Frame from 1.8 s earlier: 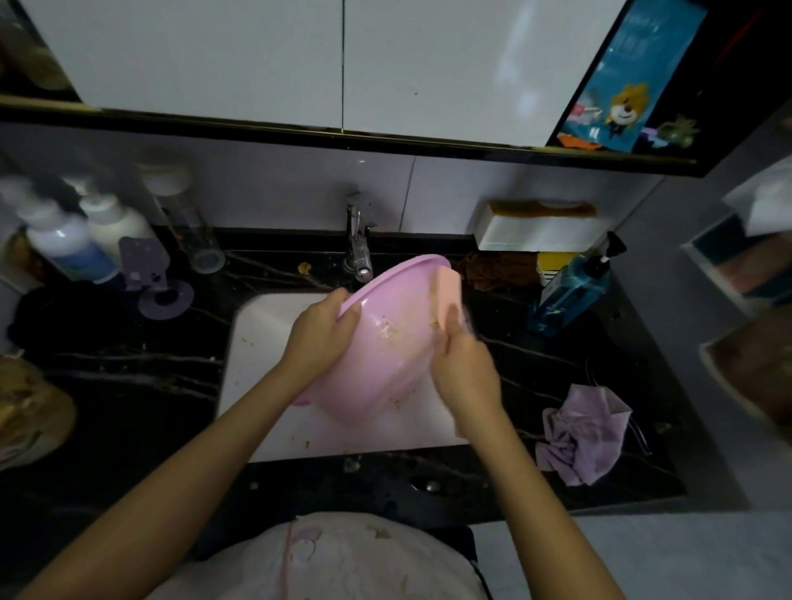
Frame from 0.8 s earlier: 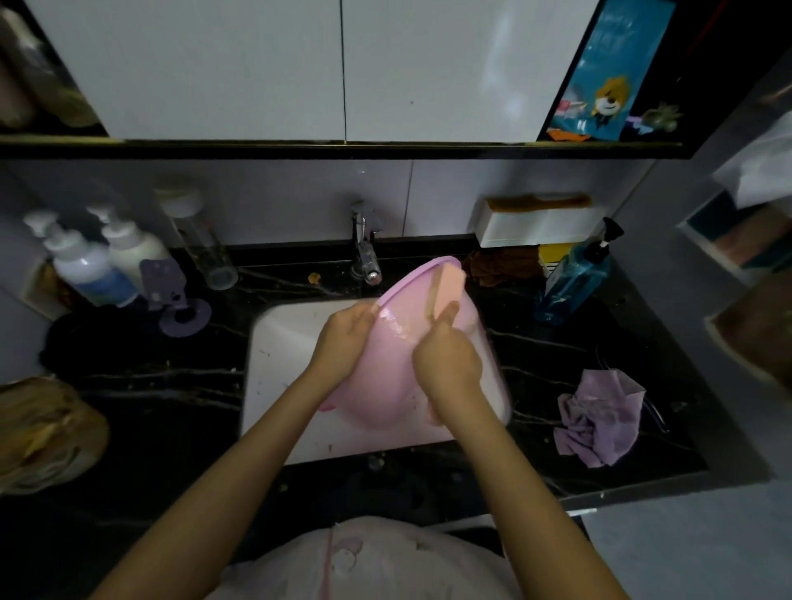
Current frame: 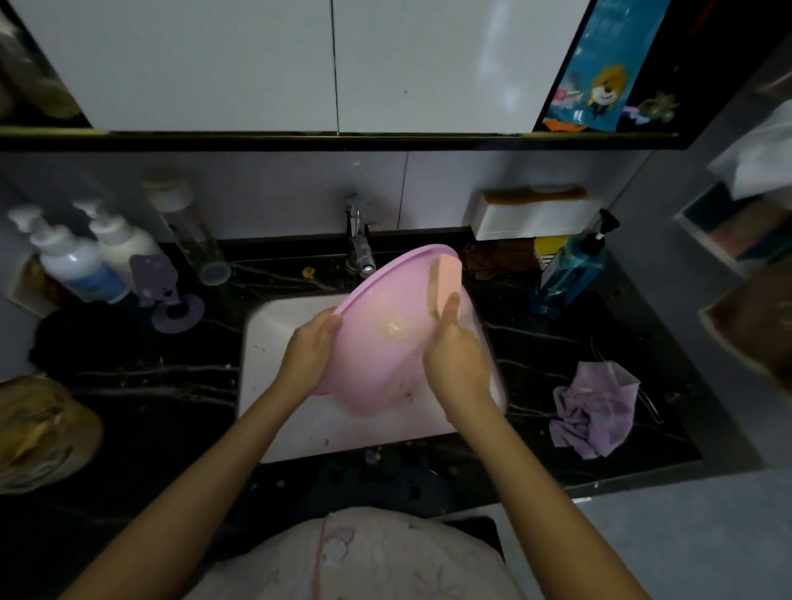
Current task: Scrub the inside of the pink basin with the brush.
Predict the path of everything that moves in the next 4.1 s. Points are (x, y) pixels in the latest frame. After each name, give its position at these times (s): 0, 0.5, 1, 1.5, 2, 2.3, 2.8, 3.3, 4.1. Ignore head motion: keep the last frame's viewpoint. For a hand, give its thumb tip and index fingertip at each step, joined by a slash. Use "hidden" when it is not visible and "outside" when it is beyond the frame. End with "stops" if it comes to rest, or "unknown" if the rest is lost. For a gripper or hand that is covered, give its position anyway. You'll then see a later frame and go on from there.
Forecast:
pink plastic basin: (386, 330) (370, 326) (373, 330) (374, 328) (375, 328) (376, 330) (381, 331) (382, 329) (374, 329)
peach scrub brush: (447, 301) (431, 300) (439, 331) (409, 413) (382, 392) (396, 364) (398, 375) (400, 386) (465, 329)
left hand: (339, 313)/(351, 317) (300, 296)/(315, 311) (298, 304)/(305, 329) (304, 303)/(313, 325) (307, 301)/(315, 325) (310, 303)/(318, 326) (315, 304)/(320, 332) (323, 301)/(326, 326) (308, 302)/(315, 329)
right hand: (445, 332)/(461, 283) (435, 319)/(444, 283) (421, 349)/(443, 317) (388, 413)/(378, 422) (370, 398)/(385, 393) (373, 383)/(411, 359) unknown

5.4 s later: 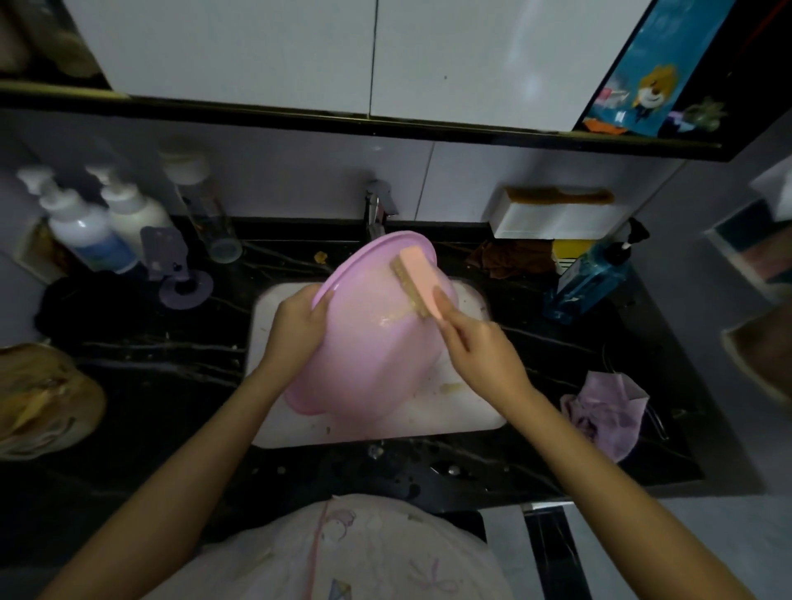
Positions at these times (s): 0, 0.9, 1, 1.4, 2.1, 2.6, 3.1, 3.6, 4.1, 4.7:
pink plastic basin: (369, 329) (378, 323) (381, 321) (380, 321) (378, 324) (375, 328) (389, 319) (383, 320) (387, 319) (398, 323)
peach scrub brush: (432, 297) (429, 318) (373, 387) (404, 343) (445, 289) (403, 298) (406, 357) (462, 327) (405, 380) (422, 377)
left hand: (327, 288)/(332, 301) (353, 260)/(347, 280) (353, 261)/(347, 280) (353, 260)/(348, 278) (343, 291)/(338, 280) (321, 303)/(328, 313) (347, 278)/(351, 292) (348, 276)/(354, 288) (340, 270)/(344, 283) (355, 278)/(358, 288)
right hand: (442, 320)/(437, 281) (430, 356)/(436, 308) (402, 418)/(389, 361) (419, 371)/(418, 325) (455, 297)/(448, 266) (409, 322)/(412, 278) (430, 397)/(421, 347) (451, 343)/(471, 313) (403, 365)/(391, 361) (424, 379)/(412, 371)

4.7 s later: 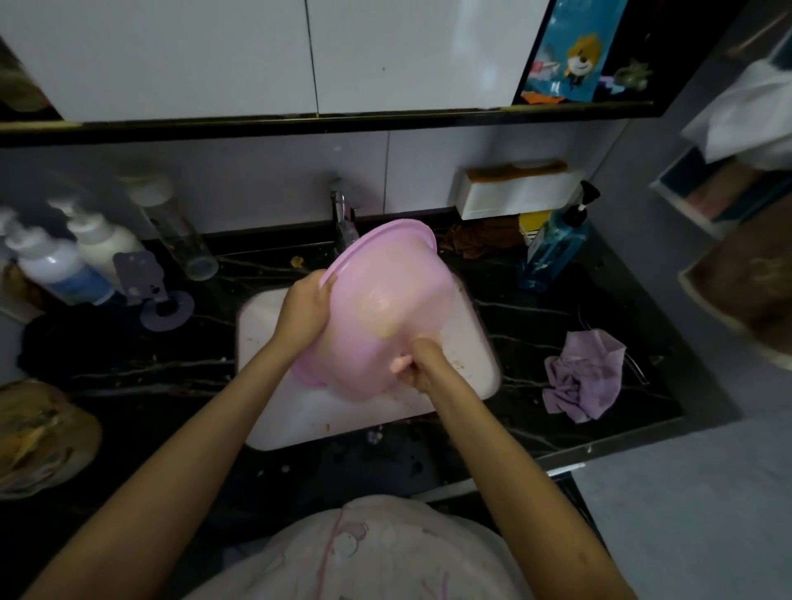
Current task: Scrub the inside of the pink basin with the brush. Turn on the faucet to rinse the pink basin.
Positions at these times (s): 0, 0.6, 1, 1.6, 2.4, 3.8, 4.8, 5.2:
pink plastic basin: (379, 312) (380, 331) (376, 323) (363, 356) stops
peach scrub brush: (408, 359) (518, 324) (532, 304) (473, 318) (443, 268) (419, 292) (404, 309) (396, 316)
left hand: (329, 273)/(335, 283) (380, 328)/(379, 307) (369, 393)/(361, 381) (357, 405)/(350, 376) (340, 237)/(341, 222) (331, 208)/(336, 196) (348, 206)/(348, 176) (382, 280)/(388, 294)
right hand: (410, 361)/(397, 354) (511, 313)/(504, 314) (525, 298)/(510, 292) (459, 320)/(452, 315) (438, 273)/(428, 279) (419, 293)/(410, 304) (397, 307)/(391, 316) (394, 309)/(383, 317)

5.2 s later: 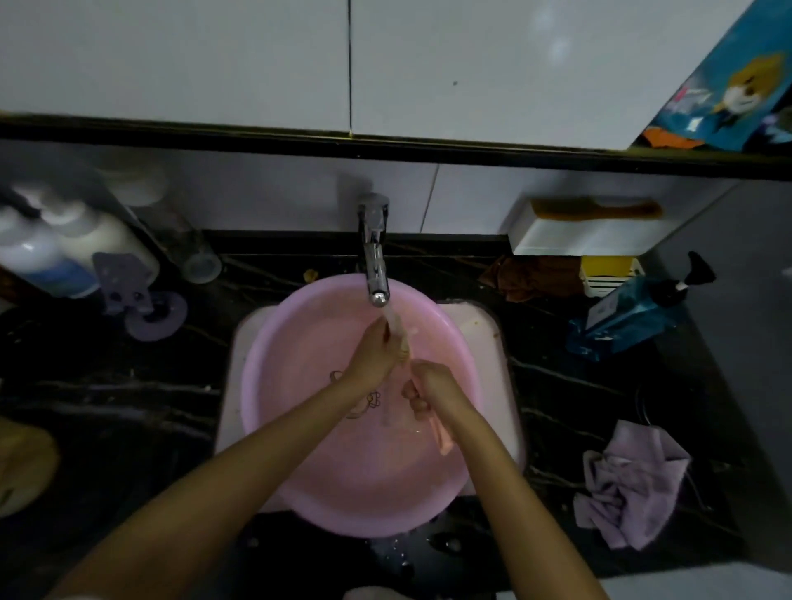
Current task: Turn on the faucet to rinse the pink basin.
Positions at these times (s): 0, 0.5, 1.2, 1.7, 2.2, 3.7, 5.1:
pink plastic basin: (361, 406) (361, 406) (361, 406) (369, 399) (350, 394) (346, 407) (332, 414)
peach scrub brush: (415, 377) (411, 367) (428, 367) (445, 349) (435, 398) (410, 364) (419, 437)
left hand: (405, 327)/(409, 343) (391, 319)/(408, 323) (379, 347)/(382, 336) (276, 367)/(283, 311) (262, 317)/(275, 256) (293, 282)/(319, 258) (328, 291)/(326, 247)
right hand: (413, 367)/(399, 378) (418, 374)/(392, 369) (430, 365)/(416, 356) (453, 352)/(427, 332) (452, 400)/(432, 394) (404, 373)/(419, 364) (409, 454)/(415, 461)

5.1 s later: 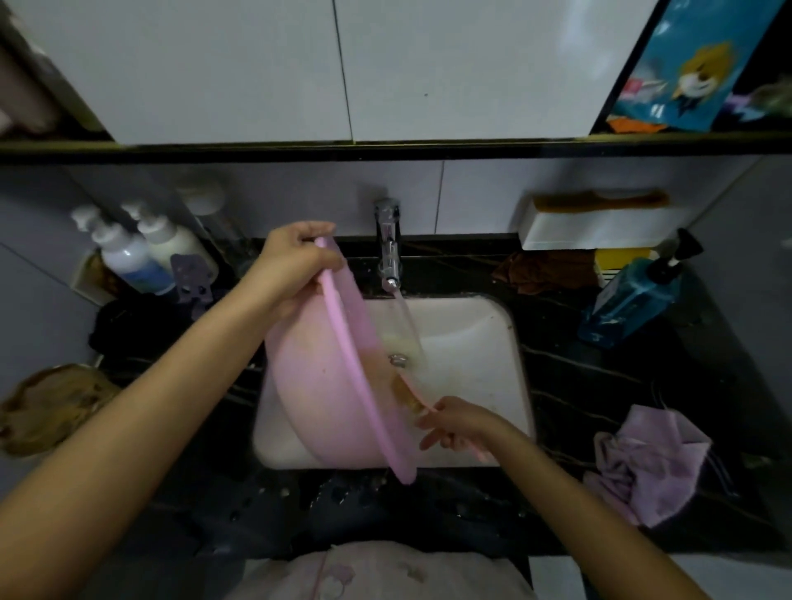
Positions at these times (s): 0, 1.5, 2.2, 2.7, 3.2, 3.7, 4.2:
pink plastic basin: (339, 365) (363, 363) (363, 374) (368, 374) (360, 375) stops
peach scrub brush: (428, 411) (442, 351) (436, 352) (438, 383) (401, 306) (431, 383) (398, 301)
left hand: (337, 264)/(338, 231) (293, 293)/(311, 256) (304, 281)/(333, 261) (298, 337)/(286, 272) (315, 270)/(336, 266) (281, 343)/(269, 293) (310, 275)/(334, 261)
right hand: (419, 425)/(424, 433) (447, 355)/(444, 338) (421, 350)/(442, 348) (429, 396)/(437, 382) (414, 324)/(401, 309) (418, 382)/(432, 379) (411, 312)/(401, 296)

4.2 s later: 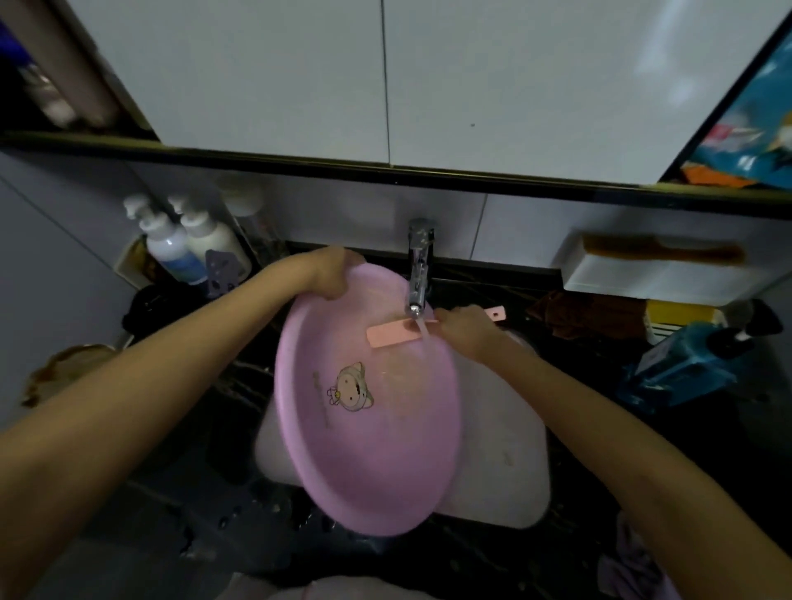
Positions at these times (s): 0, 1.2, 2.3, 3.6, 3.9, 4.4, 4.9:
peach scrub brush: (421, 327) (452, 382) (448, 382) (408, 320) (435, 351) (433, 326) (450, 435)
left hand: (333, 291)/(360, 278) (342, 284)/(372, 271) (322, 305)/(339, 265) (351, 297)/(382, 295) (347, 293)/(380, 295) (349, 294)/(383, 291) (350, 295)/(377, 280)
right hand: (433, 340)/(425, 322) (437, 389)/(459, 383) (433, 374)/(457, 377) (461, 344)/(436, 332) (452, 354)/(434, 344) (460, 341)/(433, 325) (452, 441)/(459, 427)

